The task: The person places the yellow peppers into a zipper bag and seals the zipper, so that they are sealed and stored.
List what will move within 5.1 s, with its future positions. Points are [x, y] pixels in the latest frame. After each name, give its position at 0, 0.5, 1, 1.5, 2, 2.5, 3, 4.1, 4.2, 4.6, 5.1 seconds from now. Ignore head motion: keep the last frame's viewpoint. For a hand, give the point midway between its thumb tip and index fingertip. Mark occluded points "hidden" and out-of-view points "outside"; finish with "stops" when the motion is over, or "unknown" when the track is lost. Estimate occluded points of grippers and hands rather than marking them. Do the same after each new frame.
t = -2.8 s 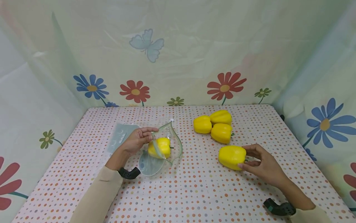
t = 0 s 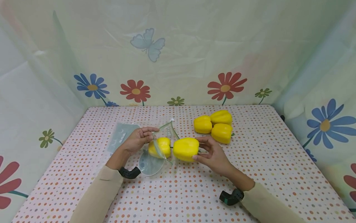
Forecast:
clear zipper bag: [147, 149] [147, 148] [146, 148] [143, 148] [142, 148] stops
yellow bell pepper: [160, 148] [159, 148] [158, 148] [156, 148] [153, 150] [151, 150] [150, 149] [147, 149] stops
yellow bell pepper: [186, 149] [181, 151] [181, 152] [179, 154] [176, 153] [173, 152] [173, 152] [168, 152] stops
right hand: [203, 148] [197, 149] [197, 151] [194, 153] [192, 151] [189, 150] [189, 151] [183, 151] stops

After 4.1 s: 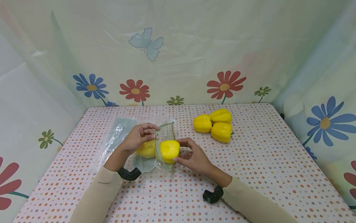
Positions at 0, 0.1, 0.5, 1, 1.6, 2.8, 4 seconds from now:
yellow bell pepper: [147, 149] [147, 149] [146, 149] [145, 148] [143, 148] [140, 148] [136, 147]
yellow bell pepper: [168, 151] [168, 151] [166, 152] [167, 152] [165, 151] [163, 147] [160, 144]
left hand: [166, 133] [166, 133] [166, 133] [165, 132] [164, 132] [163, 133] [157, 131]
right hand: [183, 150] [183, 150] [181, 149] [182, 150] [180, 150] [176, 145] [174, 144]

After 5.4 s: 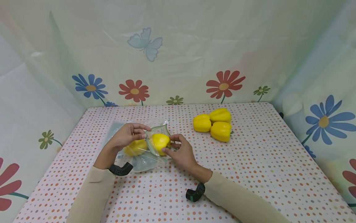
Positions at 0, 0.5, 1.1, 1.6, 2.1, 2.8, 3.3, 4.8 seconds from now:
right hand: [174, 143] [173, 142] [171, 139] [170, 138] [170, 136] [181, 139] [217, 131] [236, 128]

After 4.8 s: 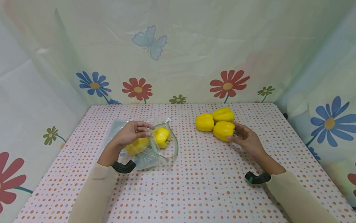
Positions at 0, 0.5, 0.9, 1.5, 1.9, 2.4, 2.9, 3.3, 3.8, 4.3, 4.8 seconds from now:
yellow bell pepper: [224, 131] [224, 131] [224, 131] [223, 132] [224, 133] [222, 134] [220, 136] [213, 139] [208, 140] [200, 142] [190, 146]
right hand: [239, 128] [238, 128] [238, 128] [238, 129] [238, 129] [236, 130] [234, 132] [226, 136] [221, 139] [214, 142] [204, 144]

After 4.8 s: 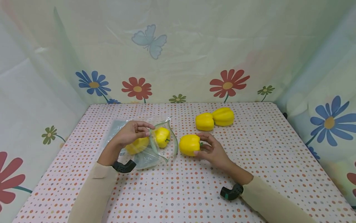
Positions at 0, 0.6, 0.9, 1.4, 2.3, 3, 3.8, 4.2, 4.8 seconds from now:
yellow bell pepper: [161, 137] [161, 137] [161, 137] [161, 137] [158, 131] [158, 130] [157, 128] [155, 127] [154, 127]
yellow bell pepper: [190, 145] [179, 145] [174, 141] [170, 144] [166, 149] [165, 148] [161, 147] [158, 143] [158, 143]
right hand: [203, 144] [193, 143] [188, 139] [184, 142] [176, 146] [177, 146] [174, 145] [174, 147] [172, 142]

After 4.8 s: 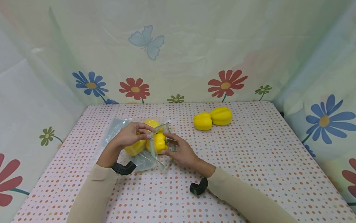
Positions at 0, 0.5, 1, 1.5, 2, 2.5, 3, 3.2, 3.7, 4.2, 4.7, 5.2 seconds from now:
yellow bell pepper: [203, 121] [203, 121] [203, 121] [203, 121] [203, 121] [203, 121] [203, 121] [203, 121] [202, 121] [202, 122] [200, 128] [199, 136]
right hand: [171, 142] [169, 142] [167, 143] [165, 142] [168, 143] [198, 131] [214, 118] [214, 117] [214, 119] [214, 121] [212, 127] [211, 135]

